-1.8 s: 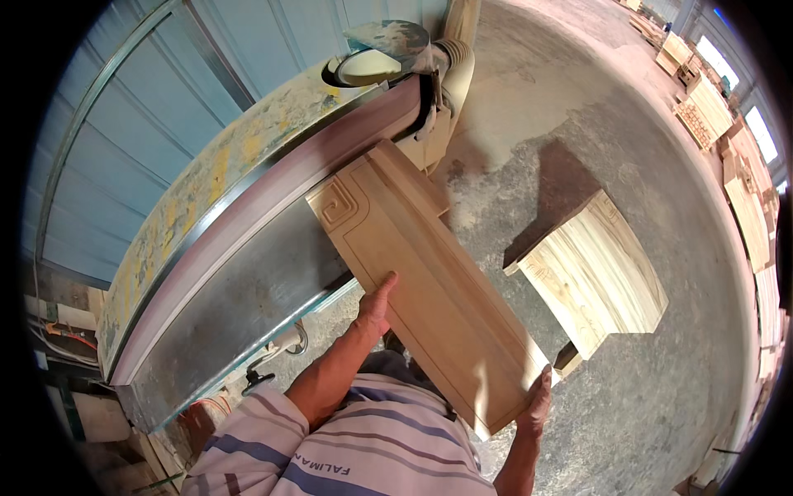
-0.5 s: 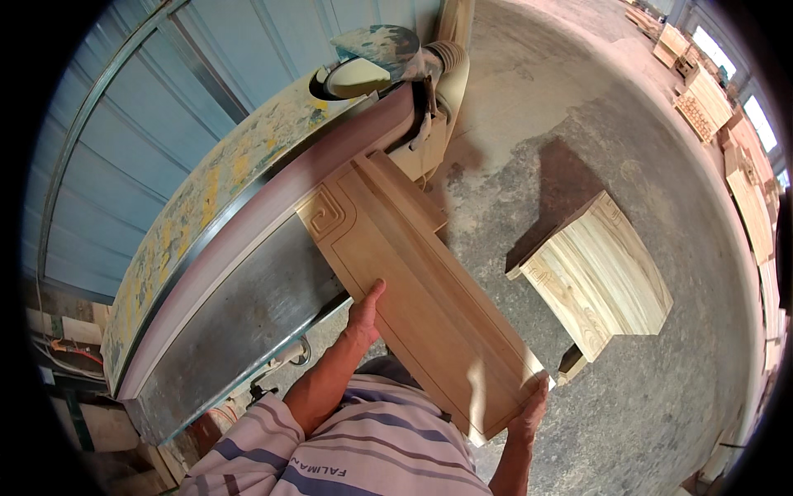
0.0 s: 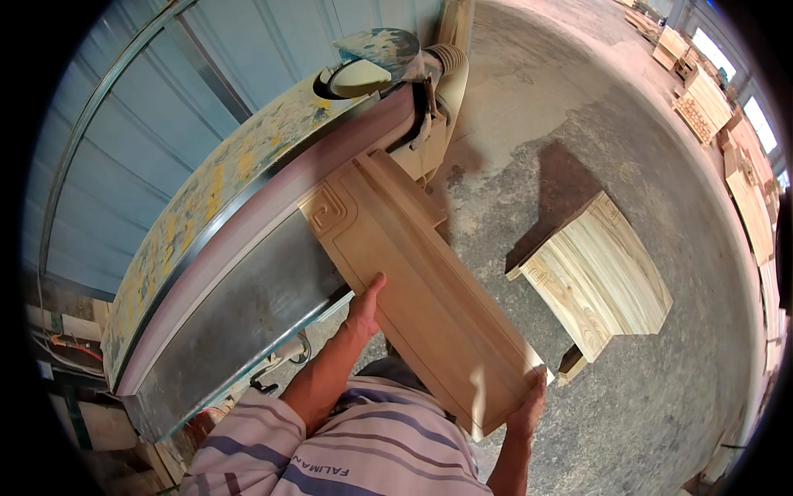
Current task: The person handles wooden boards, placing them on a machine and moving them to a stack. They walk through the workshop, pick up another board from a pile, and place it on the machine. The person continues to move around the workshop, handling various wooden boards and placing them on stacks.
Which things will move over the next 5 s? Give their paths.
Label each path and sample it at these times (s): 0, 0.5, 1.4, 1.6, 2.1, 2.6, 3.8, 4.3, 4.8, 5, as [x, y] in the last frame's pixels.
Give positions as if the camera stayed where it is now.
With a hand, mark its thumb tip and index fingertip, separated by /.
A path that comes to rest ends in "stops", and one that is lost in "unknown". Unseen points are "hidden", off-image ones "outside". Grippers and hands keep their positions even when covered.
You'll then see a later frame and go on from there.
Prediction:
carved wooden board with dark streak: [415, 293] [427, 301] [432, 296] [427, 304] [443, 310] [462, 327] [543, 378] [518, 380] [526, 393] [508, 377]
left hand: [382, 275]/[387, 276] [396, 292]/[396, 292] [377, 268]/[389, 270] [371, 272]/[383, 273] [383, 288]/[380, 268] [419, 282]/[408, 256] [480, 362]/[487, 345] [457, 352]/[465, 339] [466, 363]/[472, 351] [462, 358]/[469, 346]
right hand: [546, 380]/[535, 369] [556, 394]/[546, 380] [543, 368]/[534, 362] [535, 376]/[526, 371] [535, 372]/[521, 366] [531, 367]/[528, 359] [611, 445]/[604, 401] [577, 423]/[572, 403] [513, 419]/[558, 410] [530, 424]/[571, 420]

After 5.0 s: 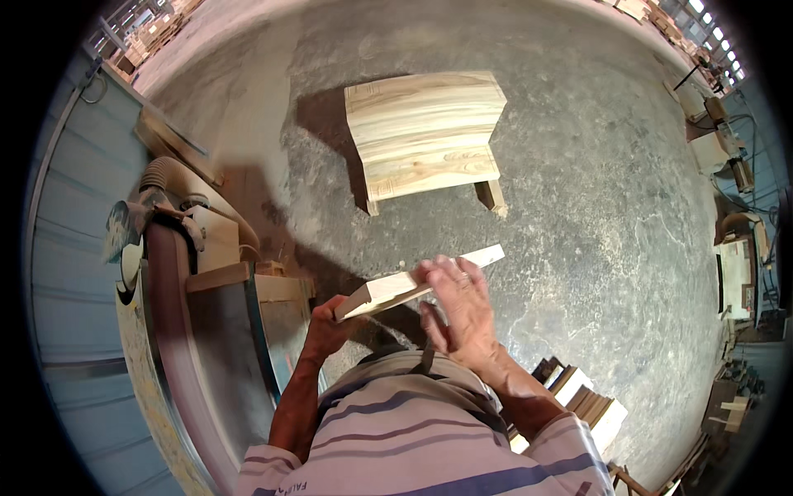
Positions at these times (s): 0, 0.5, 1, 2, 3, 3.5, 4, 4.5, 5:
carved wooden board with dark streak: [411, 285] [367, 238] [366, 214] [458, 190] [471, 152] [442, 169] [424, 177] [428, 173] [438, 170]
left hand: [364, 319]/[358, 307] [339, 293]/[332, 271] [290, 253]/[308, 225] [261, 154]/[266, 160] [354, 208]/[353, 219] [369, 205]/[367, 216] [365, 197]/[363, 206] [366, 205]/[366, 209] [359, 205]/[358, 211]
right hand: [433, 306]/[436, 269] [504, 282]/[512, 277] [518, 295]/[498, 293] [583, 266]/[570, 268] [559, 152]/[555, 163] [528, 154]/[531, 165] [503, 155]/[509, 164] [506, 182]/[510, 185] [494, 177]/[498, 183]

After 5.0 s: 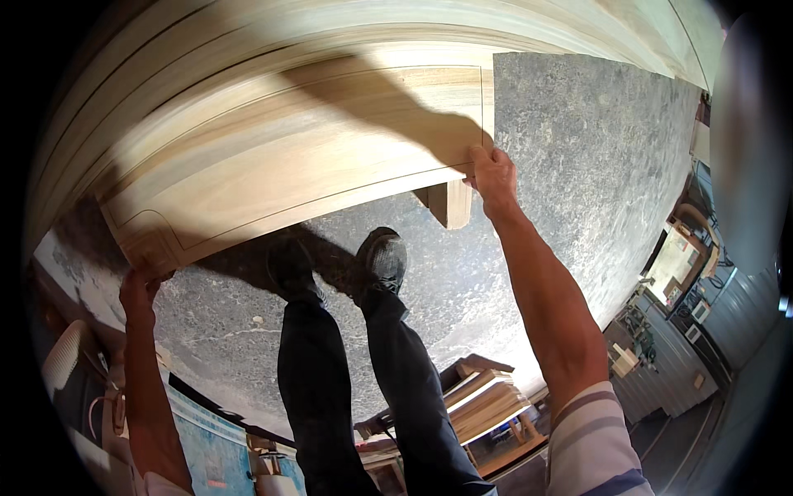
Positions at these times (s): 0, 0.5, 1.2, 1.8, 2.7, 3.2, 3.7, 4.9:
carved wooden board with dark streak: [304, 149] [305, 138] [331, 225] stops
left hand: [139, 261]/[145, 256] [139, 258]/[140, 257] [286, 464]/[277, 432] outside/[248, 483] outside outside outside [490, 468]/[487, 459]
right hand: [476, 148]/[477, 155] [477, 150]/[479, 153] [510, 393]/[494, 381] [465, 408]/[468, 406] [540, 406]/[530, 407] [571, 420]/[563, 410] [565, 433]/[558, 426] outside

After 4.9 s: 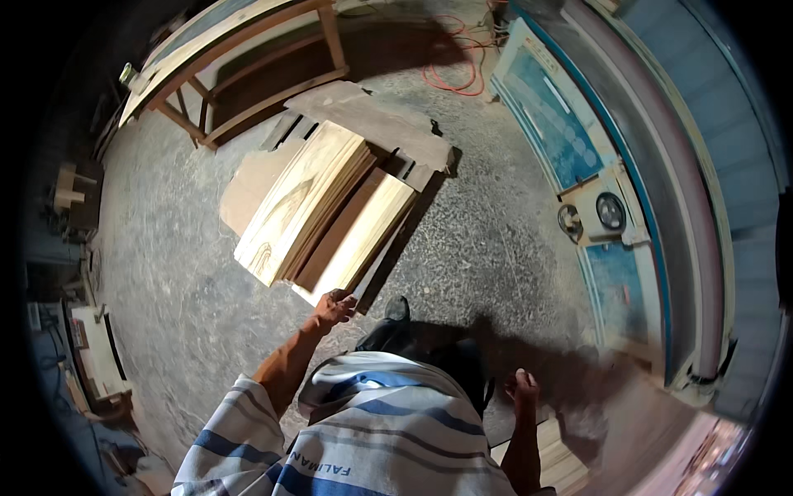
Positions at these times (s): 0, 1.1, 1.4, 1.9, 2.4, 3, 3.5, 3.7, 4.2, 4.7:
pale carved wooden board: [357, 238] [357, 238] [354, 243] [357, 252] [357, 261] [332, 268] [300, 326] [351, 306] [367, 410] [444, 410]
left hand: [355, 298]/[355, 298] [424, 303]/[410, 307] [435, 299]/[420, 304] [429, 296]/[417, 299] [427, 294]/[416, 299] [412, 310]/[409, 318] [371, 334]/[385, 318] [383, 344]/[378, 321] [391, 456]/[367, 444] [515, 452]/[484, 457]
right hand: [521, 371]/[516, 373] [437, 196]/[438, 194] [412, 196]/[415, 186] [417, 212]/[421, 208] [409, 215]/[413, 214] [380, 247]/[378, 244] [353, 236]/[352, 233] [367, 232]/[370, 224] [309, 227]/[299, 230] [327, 295]/[305, 295]

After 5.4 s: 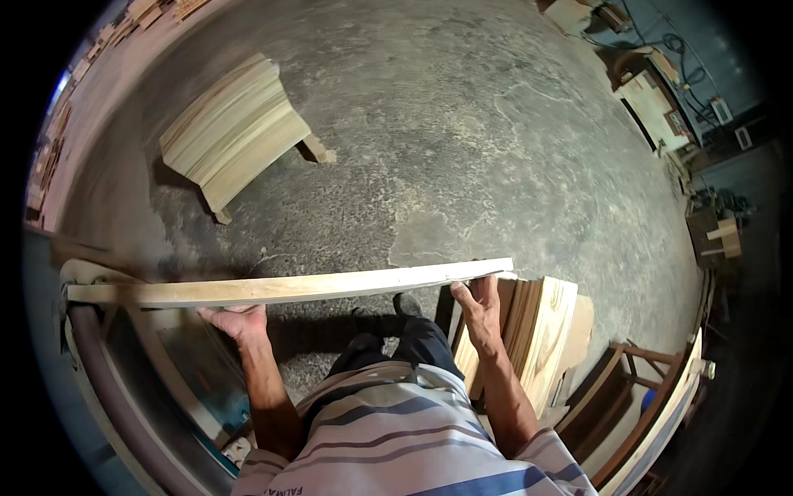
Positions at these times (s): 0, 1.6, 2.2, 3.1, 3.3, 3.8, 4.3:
pale carved wooden board: [291, 289] [284, 479] [274, 490] [224, 459] [220, 456] [215, 455] [204, 450]
left hand: [197, 303]/[213, 277] outside outside outside outside [268, 489]/[265, 474] [263, 485]/[260, 470]
right hand: [459, 286]/[474, 261] [247, 350]/[235, 357] [199, 365]/[202, 366] [146, 374]/[150, 376] [148, 383]/[150, 379] [168, 372]/[163, 357] [164, 376]/[154, 361]

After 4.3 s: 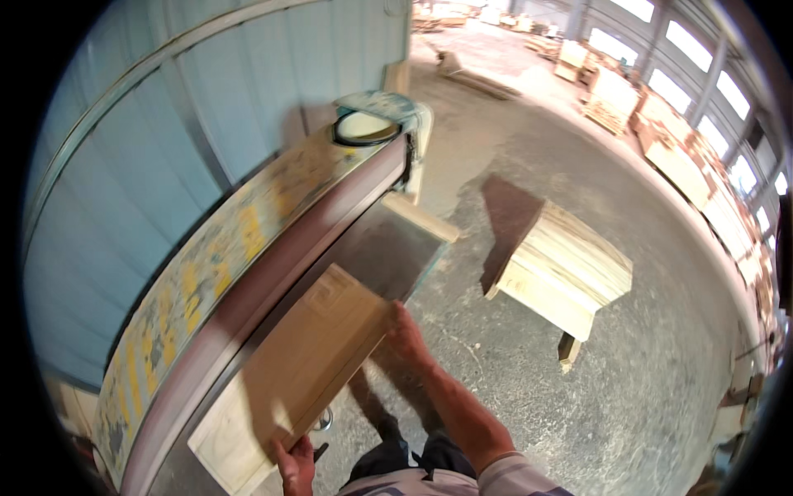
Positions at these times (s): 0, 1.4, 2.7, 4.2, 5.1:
left hand: [271, 439]/[286, 431] [538, 360]/[530, 361] [669, 321]/[666, 324] [715, 276]/[713, 278] [731, 270]/[730, 270]
right hand: [388, 323]/[397, 303] [550, 478]/[545, 476] [679, 408]/[675, 411] [723, 329]/[721, 330] [728, 316]/[727, 317]

